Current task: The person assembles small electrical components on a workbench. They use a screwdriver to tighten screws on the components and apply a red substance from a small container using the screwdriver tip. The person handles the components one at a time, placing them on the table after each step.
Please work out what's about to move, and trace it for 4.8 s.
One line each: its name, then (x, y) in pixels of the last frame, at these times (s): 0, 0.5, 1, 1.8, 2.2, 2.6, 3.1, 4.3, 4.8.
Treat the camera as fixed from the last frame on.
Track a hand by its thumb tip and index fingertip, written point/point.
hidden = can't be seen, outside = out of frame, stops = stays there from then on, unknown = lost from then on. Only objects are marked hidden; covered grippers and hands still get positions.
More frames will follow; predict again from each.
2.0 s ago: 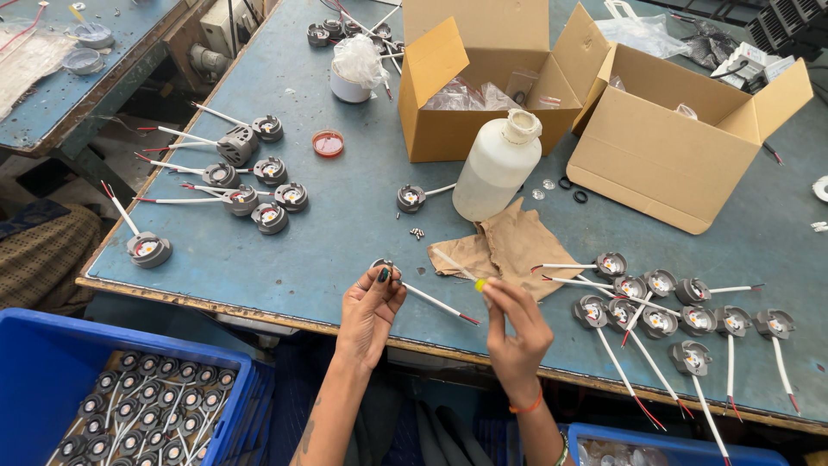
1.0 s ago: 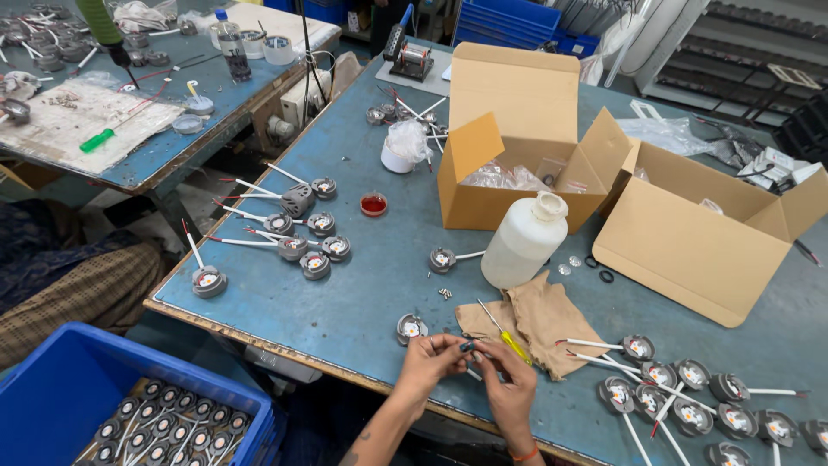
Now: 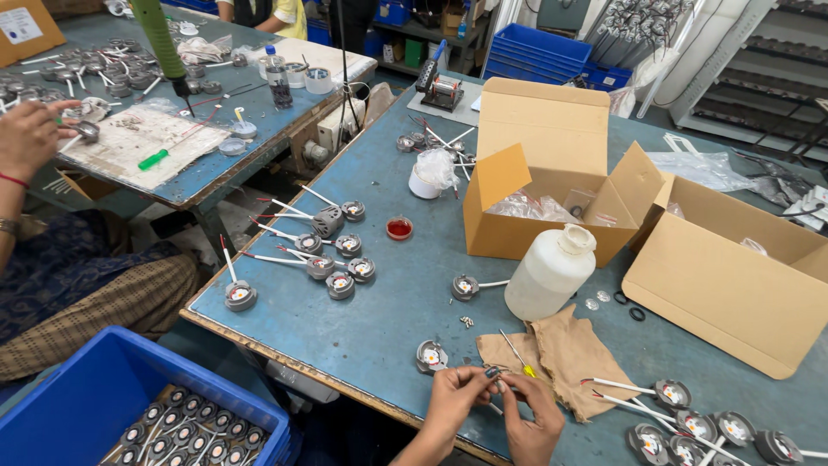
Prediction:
round grey LED housing with white cable: (431, 356) (429, 359) (430, 360) (437, 362) (454, 370) stops
left hand: (490, 374)/(498, 379) (441, 374)/(434, 321) (435, 377)/(440, 332) (440, 380)/(437, 342) (459, 392)/(460, 353) (458, 391)/(461, 351) (456, 390)/(458, 349) (452, 386)/(454, 349) (452, 385)/(454, 348)
right hand: (504, 385)/(508, 373) (505, 379)/(509, 371) (508, 379)/(510, 370) (547, 393)/(550, 385) (492, 381)/(487, 373) (474, 382)/(469, 376) (473, 381)/(468, 374) stops

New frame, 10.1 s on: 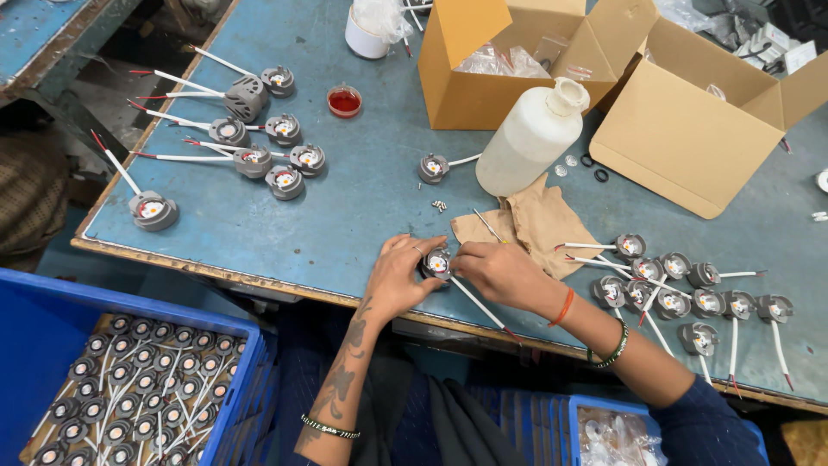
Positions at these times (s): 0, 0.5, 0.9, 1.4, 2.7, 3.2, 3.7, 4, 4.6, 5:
yellow-handled screwdriver: (495, 236) (495, 236) (495, 236) (495, 236) (495, 236) (495, 236) (495, 236) (495, 236) (495, 236) (538, 237)
left hand: (442, 283)/(444, 239) (441, 283)/(444, 242) (440, 284)/(444, 242) (440, 284)/(443, 244) (439, 284)/(443, 242) (442, 282)/(445, 242) (441, 283)/(445, 243) (441, 280)/(444, 241) (443, 279)/(446, 237) (447, 280)/(442, 217)
right hand: (461, 276)/(456, 269) (455, 276)/(455, 271) (455, 277)/(455, 272) (460, 279)/(450, 271) (452, 280)/(461, 272) (456, 279)/(454, 272) (463, 282)/(457, 272) (455, 278)/(465, 275) (511, 254)/(521, 240) (516, 256)/(525, 243)

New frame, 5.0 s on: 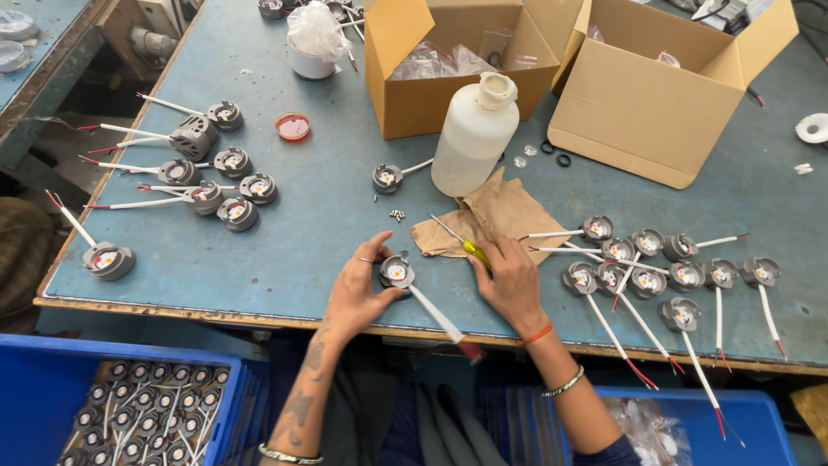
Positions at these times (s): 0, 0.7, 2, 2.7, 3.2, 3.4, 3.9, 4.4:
round grey LED housing with white cable: (396, 272) (395, 269) (423, 267) stops
left hand: (403, 293)/(389, 231) (394, 286)/(394, 219) (333, 310)/(303, 220) outside outside outside outside (787, 408)/outside

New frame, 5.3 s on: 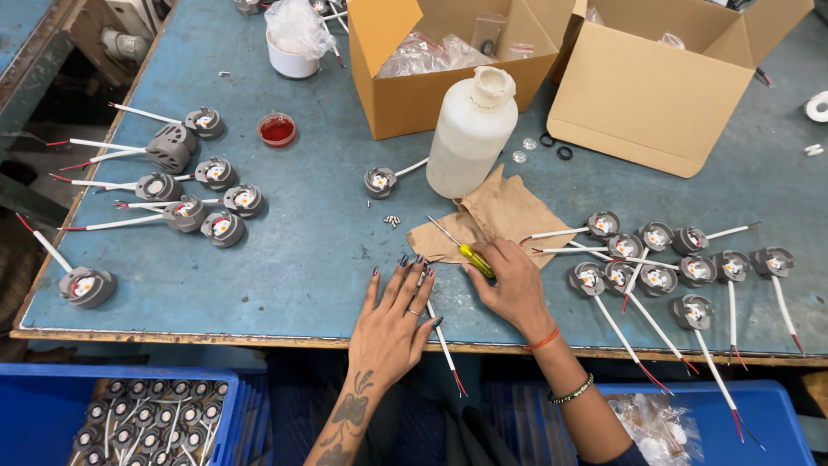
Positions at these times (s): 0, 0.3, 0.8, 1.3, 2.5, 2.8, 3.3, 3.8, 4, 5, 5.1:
yellow-handled screwdriver: (462, 247) (462, 250) (475, 249) (488, 285) (431, 289) (433, 288) (436, 287) (435, 291) (435, 290) (438, 287) (442, 287)
round grey LED housing with white cable: (418, 265) (418, 265) (422, 279) (423, 280) (422, 284) (422, 283) (426, 285) (422, 282) (423, 283) (406, 282) (404, 278)
left hand: (435, 320)/(430, 270) (436, 319)/(431, 271) (417, 306)/(417, 255) (418, 302)/(417, 261) (420, 304)/(420, 261) (420, 302)/(420, 259) (420, 304)/(418, 260) (420, 302)/(410, 260) (420, 303)/(410, 260) (412, 303)/(396, 267) (409, 300)/(396, 266)
right hand: (468, 267)/(475, 247) (466, 268)/(475, 247) (488, 264)/(489, 246) (506, 285)/(505, 272) (466, 293)/(468, 279) (450, 285)/(448, 271) (460, 280)/(457, 277) (471, 298)/(468, 285) (476, 299)/(476, 283) (451, 295)/(439, 285) (453, 294)/(443, 285)

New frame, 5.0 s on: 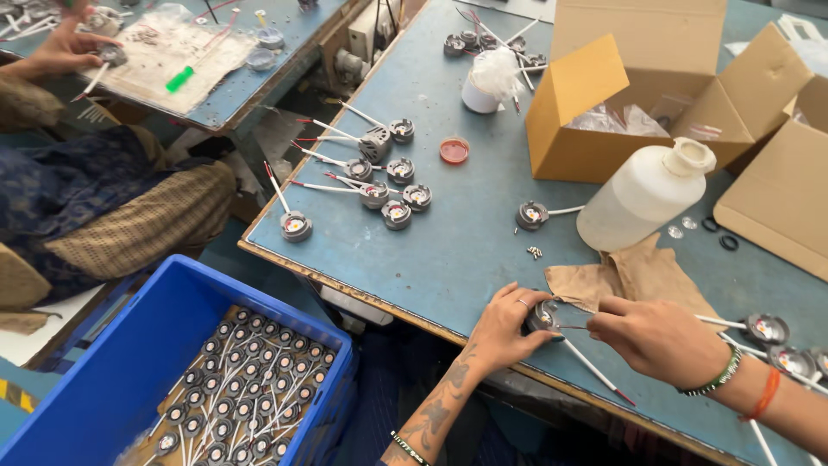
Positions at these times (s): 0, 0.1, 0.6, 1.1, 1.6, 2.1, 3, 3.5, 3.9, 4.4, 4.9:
yellow-handled screwdriver: (589, 329) (596, 330) (553, 337) (549, 341) (541, 344) (548, 337) (551, 329) (546, 336) (558, 334) (547, 334) (558, 326)
round grey LED housing with white cable: (543, 316) (543, 312) (520, 297) (513, 307) (506, 308) (507, 306) (504, 305) stops
left hand: (556, 334)/(550, 296) (556, 331)/(551, 296) (517, 279)/(524, 282) (515, 276)/(522, 296) (506, 275)/(513, 297) (504, 274)/(513, 298) (499, 272)/(508, 294) stops
right hand: (601, 340)/(590, 328) (606, 340)/(597, 329) (563, 354)/(556, 334) (555, 363)/(547, 334) (549, 339)/(535, 343) (558, 355)/(548, 334) (552, 344)/(553, 329) (548, 335)/(531, 334) (554, 346)/(560, 328) (553, 336)/(534, 327) (555, 342)/(560, 325)

